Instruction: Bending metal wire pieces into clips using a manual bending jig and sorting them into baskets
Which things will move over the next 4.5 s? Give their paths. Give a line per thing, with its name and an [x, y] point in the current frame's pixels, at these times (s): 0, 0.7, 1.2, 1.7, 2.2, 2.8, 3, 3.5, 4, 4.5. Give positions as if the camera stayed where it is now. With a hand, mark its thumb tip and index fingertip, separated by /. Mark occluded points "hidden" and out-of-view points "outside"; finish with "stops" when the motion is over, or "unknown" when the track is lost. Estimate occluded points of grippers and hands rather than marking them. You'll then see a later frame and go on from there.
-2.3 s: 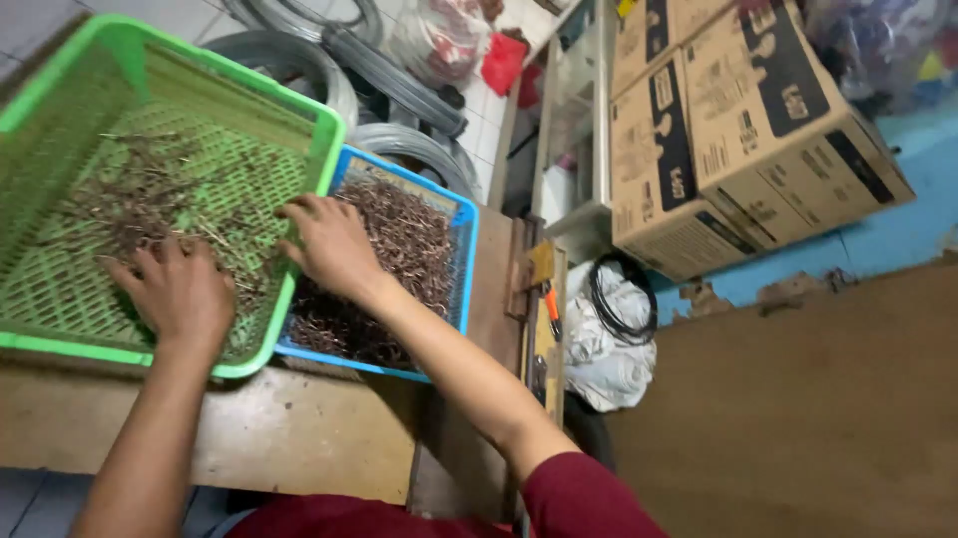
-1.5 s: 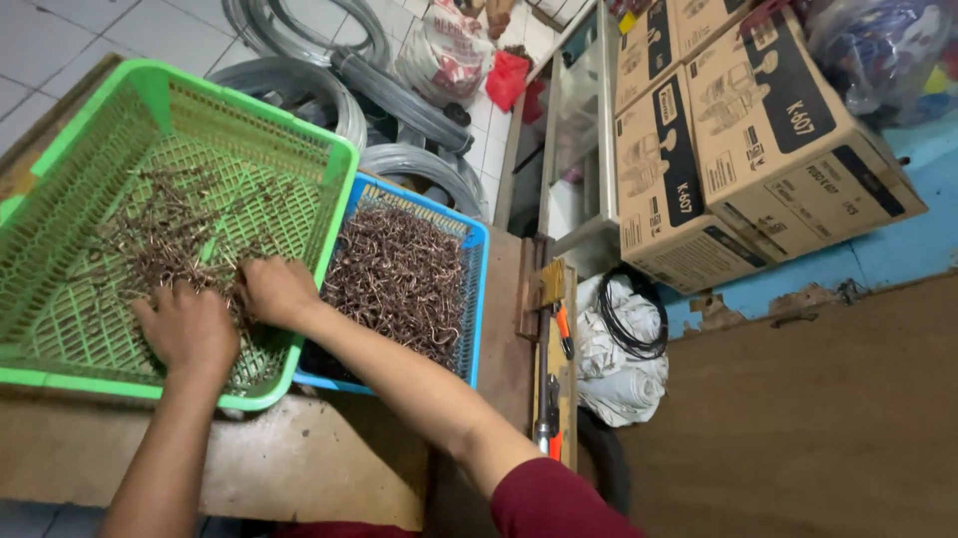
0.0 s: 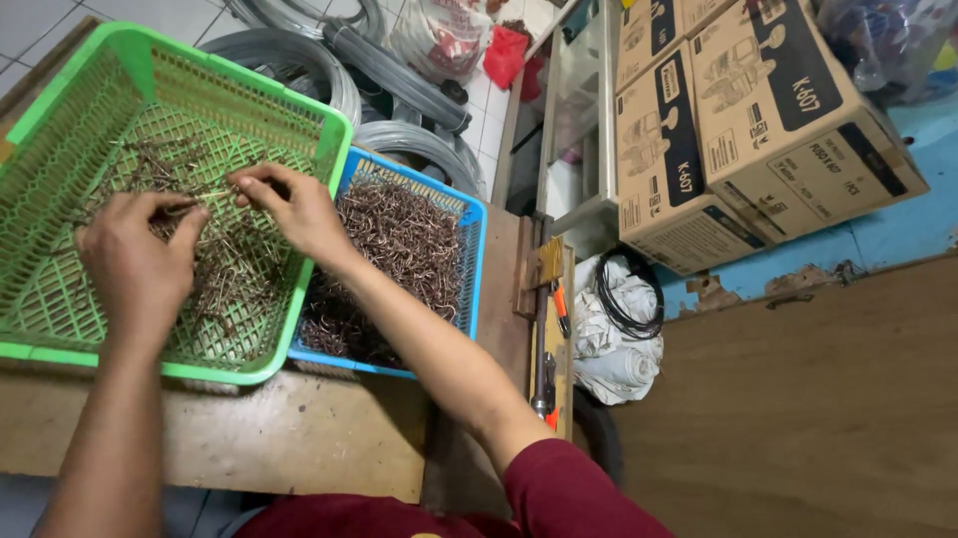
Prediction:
long steel lever of the bending jig: [540, 362] [540, 362] [540, 362] [540, 362] [540, 362] [540, 390] [542, 395] [604, 387] [599, 377] [582, 385]
small bunch of copper wire pieces: [210, 196] [235, 200] [238, 206] [339, 195] [485, 236] [526, 282] [521, 290] [532, 292] [538, 291] [539, 286]
left hand: [205, 211]/[185, 205] [252, 211]/[225, 176] [232, 202]/[219, 197] [342, 206]/[332, 189] [481, 245]/[481, 240] [514, 284]/[510, 276] [513, 291]/[505, 286] [519, 294]/[514, 291] [523, 293]/[522, 284] [534, 284]/[529, 274]
right hand: [240, 185]/[229, 180] [263, 190]/[256, 182] [244, 231]/[231, 197] [346, 210]/[346, 194] [478, 247]/[476, 233] [542, 379]/[547, 375] [528, 391]/[522, 384] [582, 365]/[571, 367] [579, 365]/[572, 363] [565, 381]/[557, 378]

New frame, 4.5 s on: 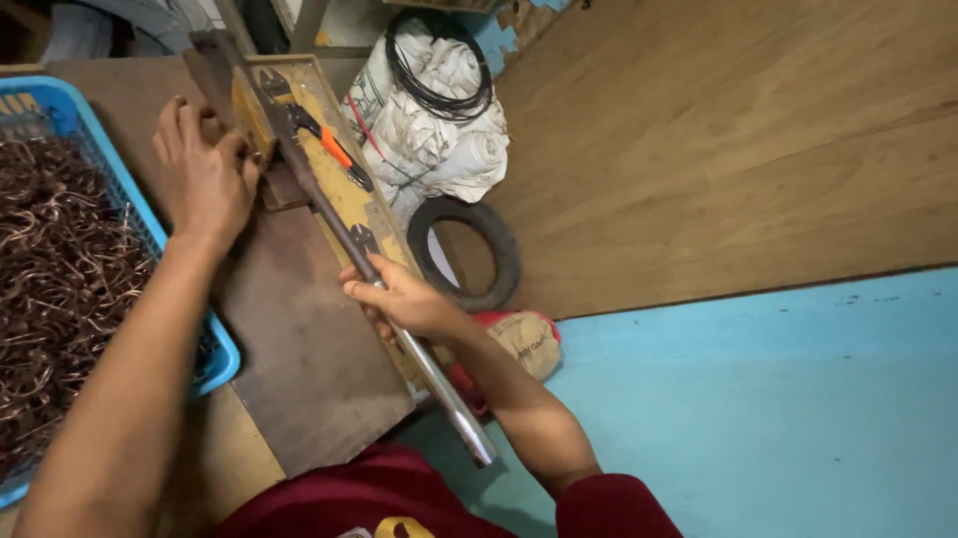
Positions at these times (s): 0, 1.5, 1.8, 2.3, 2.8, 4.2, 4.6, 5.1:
long steel lever of the bending jig: [371, 278] [351, 286] [353, 284] [356, 279] [350, 285] [349, 295] [336, 293] [336, 293]
left hand: [253, 158]/[237, 146] [253, 159]/[233, 111] [252, 156]/[239, 145] [249, 153]/[239, 149] [252, 163]/[246, 153] [29, 263]/outside outside outside
right hand: [347, 288]/[344, 280] [323, 277]/[349, 289] [332, 277]/[356, 300] [337, 272]/[351, 285] [334, 279]/[350, 296] [334, 265]/[348, 230] [123, 257]/[115, 189] outside

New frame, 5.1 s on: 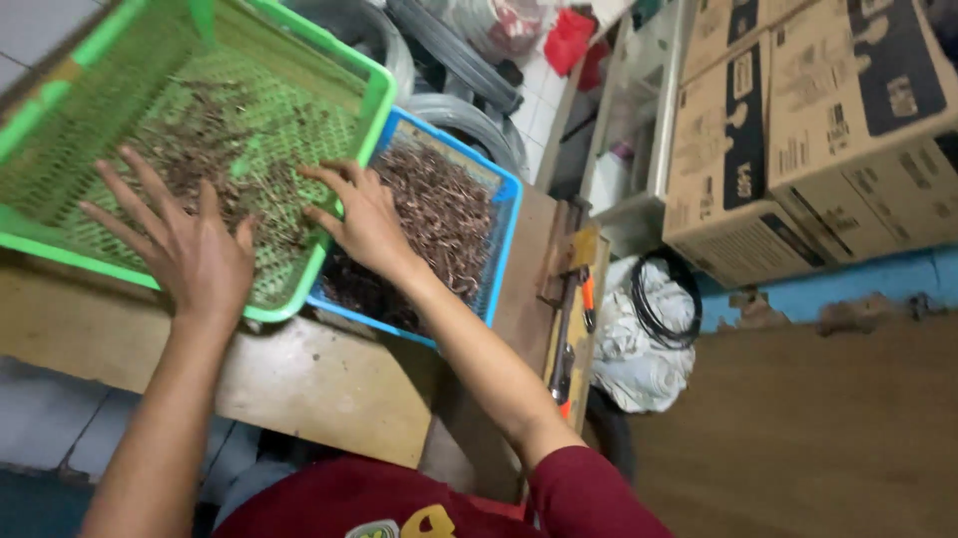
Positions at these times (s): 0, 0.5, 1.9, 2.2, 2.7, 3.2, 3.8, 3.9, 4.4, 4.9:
long steel lever of the bending jig: [555, 359] [555, 359] [555, 359] [555, 359] [558, 370] [560, 381] [629, 365] [633, 361] [620, 358] [609, 361]
small bunch of copper wire pieces: hidden hidden [313, 162] [426, 189] [548, 258] [553, 266] [569, 278] stops
left hand: [254, 218]/[204, 180] [249, 222]/[222, 198] [308, 169]/[299, 154] [420, 194]/[419, 176] [529, 257]/[527, 249] [535, 260]/[532, 261] [554, 275]/[549, 272] stops
right hand: [306, 211]/[301, 169] [246, 193]/[244, 186] [321, 180]/[313, 166] [439, 197]/[434, 196] [558, 269]/[563, 256] [542, 363]/[556, 362] [611, 337]/[606, 341] [615, 334]/[609, 338] [602, 341]/[596, 342] [590, 349]/[585, 351]

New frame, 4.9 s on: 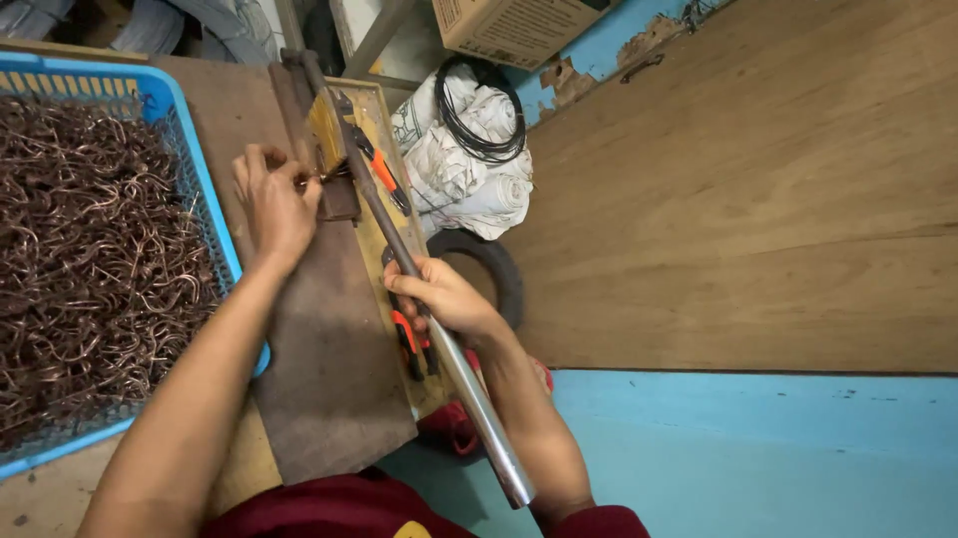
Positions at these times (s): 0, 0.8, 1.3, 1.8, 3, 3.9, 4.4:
long steel lever of the bending jig: [418, 284] [396, 306] [397, 305] [396, 300] [383, 293] [386, 293] [379, 283]
left hand: [312, 184]/[306, 183] [313, 172]/[304, 170] [312, 175]/[302, 171] [317, 173]/[308, 168] [315, 173]/[310, 160] stops
right hand: [390, 280]/[388, 283] [369, 305]/[369, 302] [370, 307]/[377, 301] [375, 291]/[387, 295] [372, 294]/[385, 299] [368, 295]/[390, 285] [366, 291]/[388, 291]

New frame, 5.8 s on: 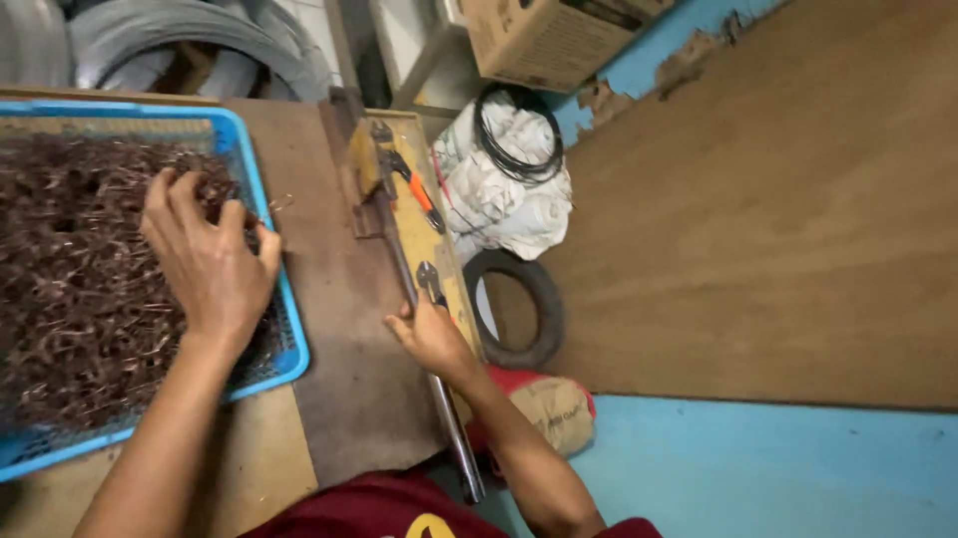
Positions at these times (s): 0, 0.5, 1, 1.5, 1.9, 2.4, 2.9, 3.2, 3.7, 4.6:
long steel lever of the bending jig: [415, 306] [404, 300] [404, 300] [404, 300] [404, 300] [404, 300] [404, 300] [404, 300] [410, 313] [451, 294]
small bunch of copper wire pieces: hidden hidden hidden hidden outside outside [6, 214] [206, 198] [318, 203] [368, 198]
left hand: [253, 225]/[232, 222] [122, 268]/[71, 270] outside outside outside outside outside [169, 207]/[160, 201] [301, 196]/[291, 198] [345, 199]/[341, 192]
right hand: [388, 318]/[407, 314] [390, 317]/[417, 298] [65, 347]/[17, 311] outside outside outside [61, 196]/[58, 188] [268, 197]/[269, 172] [393, 301]/[398, 302] [411, 275]/[397, 270]

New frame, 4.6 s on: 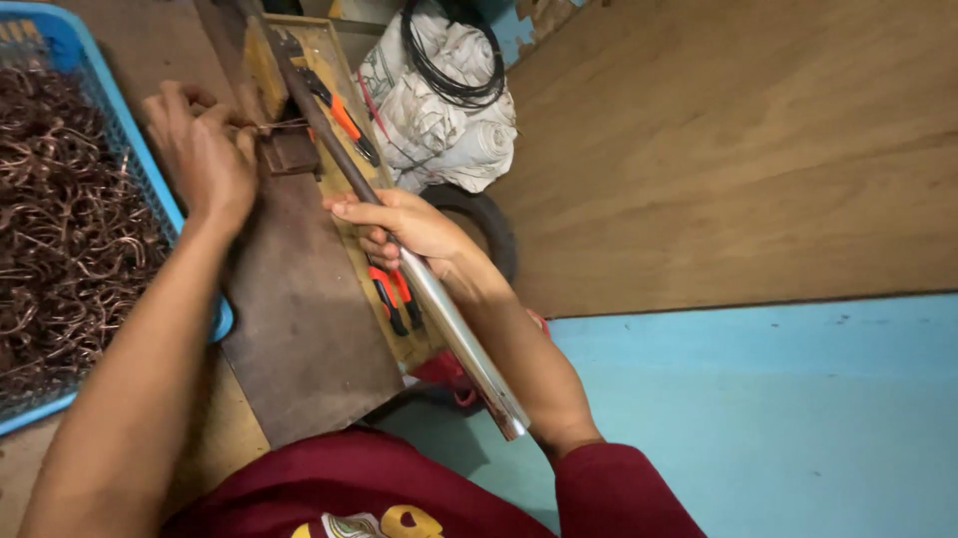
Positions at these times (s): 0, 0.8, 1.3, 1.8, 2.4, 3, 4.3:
long steel lever of the bending jig: [389, 232] [383, 242] [362, 254] [356, 253] [351, 255] [350, 249] [343, 241]
small bunch of copper wire pieces: [278, 126] [266, 117] [270, 108] [266, 113] [262, 110] [256, 98] [256, 107]
left hand: [249, 129]/[243, 119] [242, 118]/[237, 114] [256, 107]/[250, 104] [246, 105]/[245, 102] [246, 112]/[244, 95] [223, 105]/[216, 61] [246, 96]/[236, 90]
right hand: [339, 212]/[323, 209] [337, 234]/[323, 228] [327, 255]/[323, 250] [334, 244]/[345, 236] [328, 244]/[347, 249] [332, 242]/[344, 257] [324, 245]/[343, 249]

